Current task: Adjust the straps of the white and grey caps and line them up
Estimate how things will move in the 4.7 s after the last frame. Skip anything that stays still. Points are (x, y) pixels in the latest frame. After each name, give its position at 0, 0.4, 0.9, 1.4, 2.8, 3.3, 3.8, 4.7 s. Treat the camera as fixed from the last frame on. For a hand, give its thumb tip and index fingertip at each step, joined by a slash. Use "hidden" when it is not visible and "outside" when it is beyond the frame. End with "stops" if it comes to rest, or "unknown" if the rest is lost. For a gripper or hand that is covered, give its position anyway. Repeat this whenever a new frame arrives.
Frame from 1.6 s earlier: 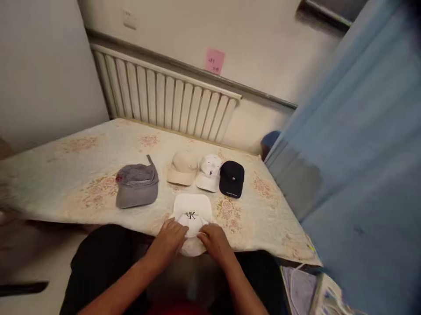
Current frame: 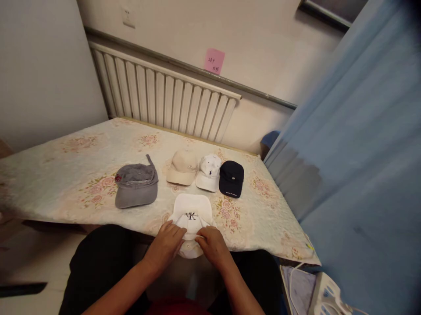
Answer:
left hand: (182, 237)/(187, 233) (182, 237)/(187, 234) (182, 236)/(188, 234) (181, 237)/(187, 235) (181, 238)/(186, 235) (181, 238)/(186, 235) (185, 238)/(185, 244) (183, 238)/(186, 239)
right hand: (196, 238)/(198, 242) (197, 238)/(197, 242) (196, 239)/(197, 242) (196, 240)/(197, 243) (194, 241)/(197, 245) (193, 241)/(196, 246) (187, 240)/(191, 246) (194, 241)/(196, 246)

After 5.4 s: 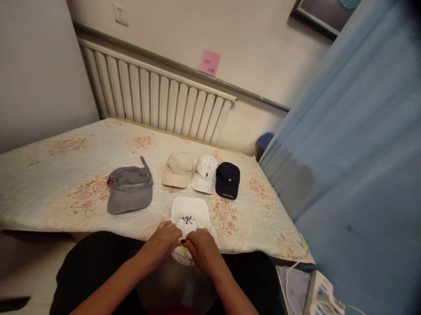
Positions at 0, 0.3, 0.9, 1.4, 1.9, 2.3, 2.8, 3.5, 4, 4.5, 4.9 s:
left hand: (181, 238)/(178, 244) (181, 239)/(178, 246) (183, 242)/(178, 246) (181, 239)/(177, 244) (182, 244)/(179, 247) (184, 246)/(179, 248) (186, 247)/(179, 249) (187, 248)/(180, 251) stops
right hand: (186, 244)/(188, 247) (186, 245)/(187, 248) (186, 245)/(188, 249) (188, 244)/(189, 248) (186, 245)/(188, 250) (188, 246)/(189, 250) (189, 246)/(190, 253) (192, 245)/(194, 250) (200, 244)/(203, 251) (195, 245)/(199, 251) (186, 249)/(191, 255)

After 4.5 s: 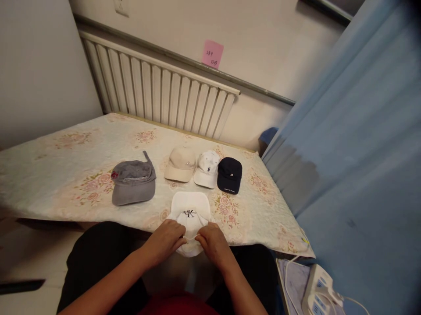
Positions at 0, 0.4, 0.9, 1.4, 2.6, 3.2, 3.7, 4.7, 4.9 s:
white CK baseball cap: (190, 221) (190, 220) (191, 222) (190, 220) (190, 224) (186, 220) (204, 202) (205, 188) (206, 186)
left hand: (188, 240)/(181, 240) (188, 237)/(182, 243) (185, 238)/(181, 244) (188, 240)/(185, 243) (181, 238)/(179, 242) (193, 232)/(190, 240) (201, 185)/(201, 184) (189, 191)/(191, 178) (182, 182)/(191, 176)
right hand: (196, 237)/(200, 242) (188, 239)/(192, 245) (198, 238)/(202, 245) (194, 238)/(198, 244) (202, 237)/(203, 239) (200, 227)/(197, 219) (229, 214)/(229, 206) (230, 197)/(224, 187) (226, 198)/(221, 188)

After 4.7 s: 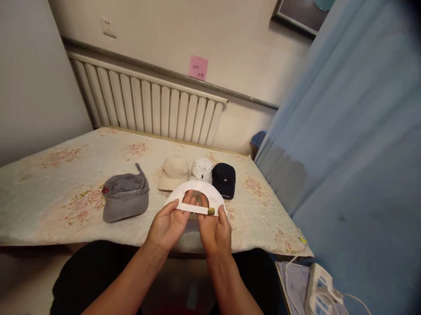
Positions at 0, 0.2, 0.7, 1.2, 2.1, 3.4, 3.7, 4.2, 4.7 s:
left hand: (180, 201)/(182, 188) (173, 192)/(182, 185) (181, 198)/(188, 189) (167, 196)/(182, 188) (168, 199)/(183, 193) (167, 199)/(181, 191) (166, 199)/(180, 190) (171, 200)/(185, 191) (173, 200)/(186, 193)

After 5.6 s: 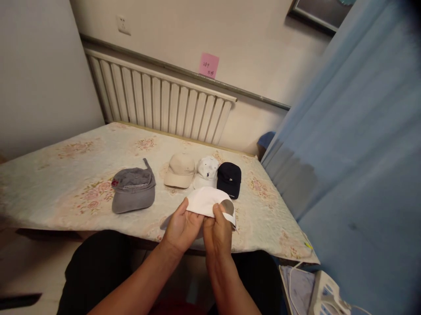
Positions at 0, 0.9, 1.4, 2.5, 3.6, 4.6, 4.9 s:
white CK baseball cap: (205, 202) (204, 201) (203, 200) (200, 200) (196, 216) (198, 220) (197, 222)
left hand: (188, 198)/(198, 190) (184, 197)/(194, 189) (190, 200)/(195, 190) (190, 203)/(193, 186) (164, 200)/(188, 200) (180, 204)/(196, 200) (181, 203)/(200, 202)
right hand: (216, 203)/(215, 197) (219, 204)/(222, 194) (218, 206)/(220, 193) (218, 205)/(218, 195) (227, 209)/(217, 202) (222, 215)/(203, 211) (222, 216)/(204, 211)

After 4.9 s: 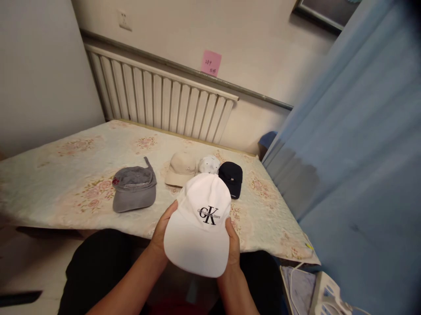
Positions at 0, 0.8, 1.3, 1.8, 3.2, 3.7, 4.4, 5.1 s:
white CK baseball cap: (200, 222) (201, 225) (195, 216) (194, 214) (197, 202) (197, 203) (200, 204) (203, 208)
left hand: (183, 203)/(202, 202) (185, 206)/(204, 210) (180, 201)/(197, 204) (180, 201)/(194, 202) (183, 203)/(185, 192) (185, 204)/(184, 191) (188, 209)/(185, 193) (177, 205)/(188, 193)
right hand: (225, 216)/(206, 211) (226, 217)/(205, 213) (224, 223)/(211, 218) (212, 240)/(206, 222) (217, 231)/(220, 220) (216, 230)/(219, 220) (219, 232)/(220, 222) (222, 237)/(223, 225)

